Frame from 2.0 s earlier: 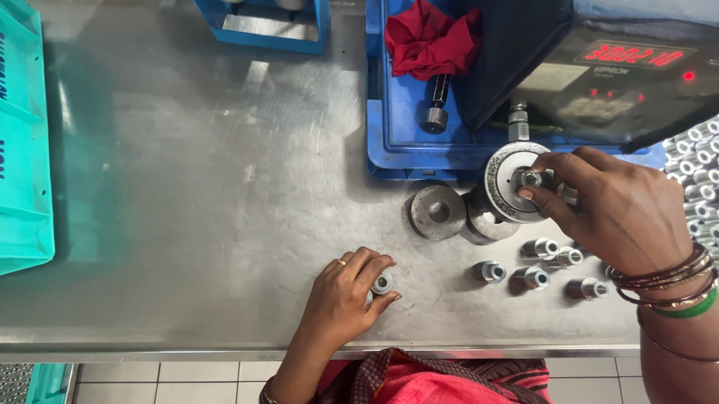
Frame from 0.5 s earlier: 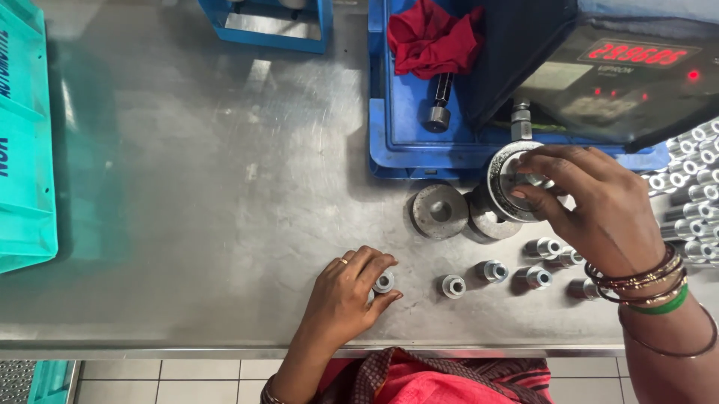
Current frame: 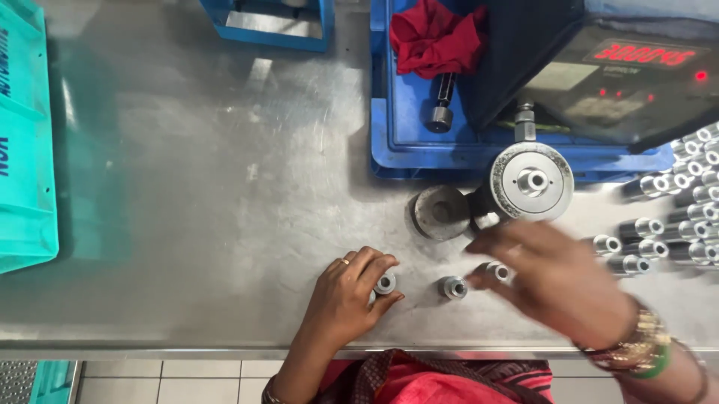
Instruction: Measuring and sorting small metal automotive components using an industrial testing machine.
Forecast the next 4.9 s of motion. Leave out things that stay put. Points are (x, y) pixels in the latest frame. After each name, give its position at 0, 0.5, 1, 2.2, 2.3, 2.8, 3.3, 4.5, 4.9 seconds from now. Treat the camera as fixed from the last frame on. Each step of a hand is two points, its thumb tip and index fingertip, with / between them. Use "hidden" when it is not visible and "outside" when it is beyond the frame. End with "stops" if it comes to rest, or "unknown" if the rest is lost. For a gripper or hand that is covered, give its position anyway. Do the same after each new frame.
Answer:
small steel bushing: (534, 182) (534, 182) (534, 182) (625, 220) (611, 233) (608, 241) (612, 243) hidden hidden
small steel bushing: (384, 283) (385, 283) (389, 282) (451, 245) (505, 222) (542, 201) (580, 180) (588, 173) (603, 240)
small steel bushing: hidden hidden (374, 296) (423, 268) (433, 259) (481, 211) (536, 157) (540, 164) (558, 170)
left hand: (402, 298)/(395, 262) (402, 299)/(394, 264) (405, 297)/(397, 265) (474, 265)/(455, 227) (522, 244)/(511, 201) (539, 191)/(582, 160) (594, 173)/(560, 146) (557, 181)/(547, 145) (564, 196)/(593, 161)
right hand: (479, 287)/(480, 261) (528, 285)/(506, 267) (632, 247)/(631, 227) (645, 225)/(665, 203) (624, 237)/(643, 217) (616, 246)/(628, 225) (621, 232)/(634, 218) (592, 184)/(622, 154) (593, 245)/(613, 225)

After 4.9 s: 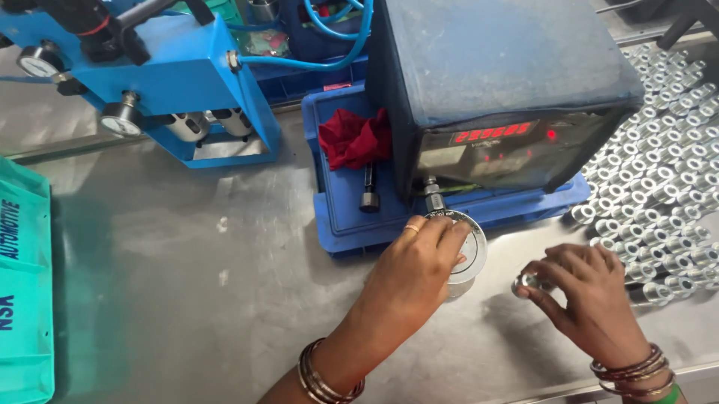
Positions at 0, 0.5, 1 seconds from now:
small steel bushing: (435, 242) (457, 243) (459, 243)
left hand: (454, 260)/(464, 227) (464, 301)/(465, 268) (414, 340)/(412, 321)
right hand: (522, 289)/(532, 267) (567, 275)/(573, 257) (455, 262)/(449, 231)

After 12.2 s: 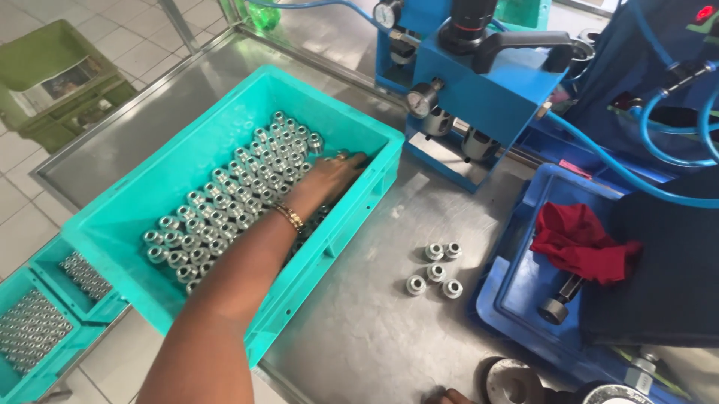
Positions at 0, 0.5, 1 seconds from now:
left hand: (356, 177)/(367, 166) (375, 171)/(374, 158) (382, 190)/(382, 179)

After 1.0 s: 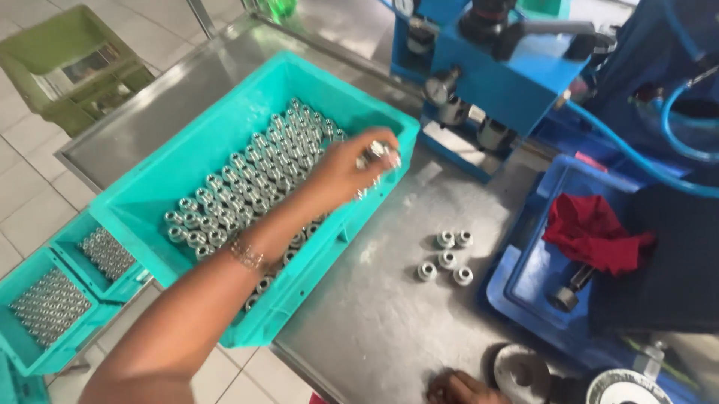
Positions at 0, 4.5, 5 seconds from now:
handful of steel bushings: (379, 156) (437, 283) (437, 283)
handful of steel bushings: hidden (365, 129) (405, 307)
left hand: (396, 162)/(397, 152) (385, 119)/(380, 112) (416, 324)/(419, 297)

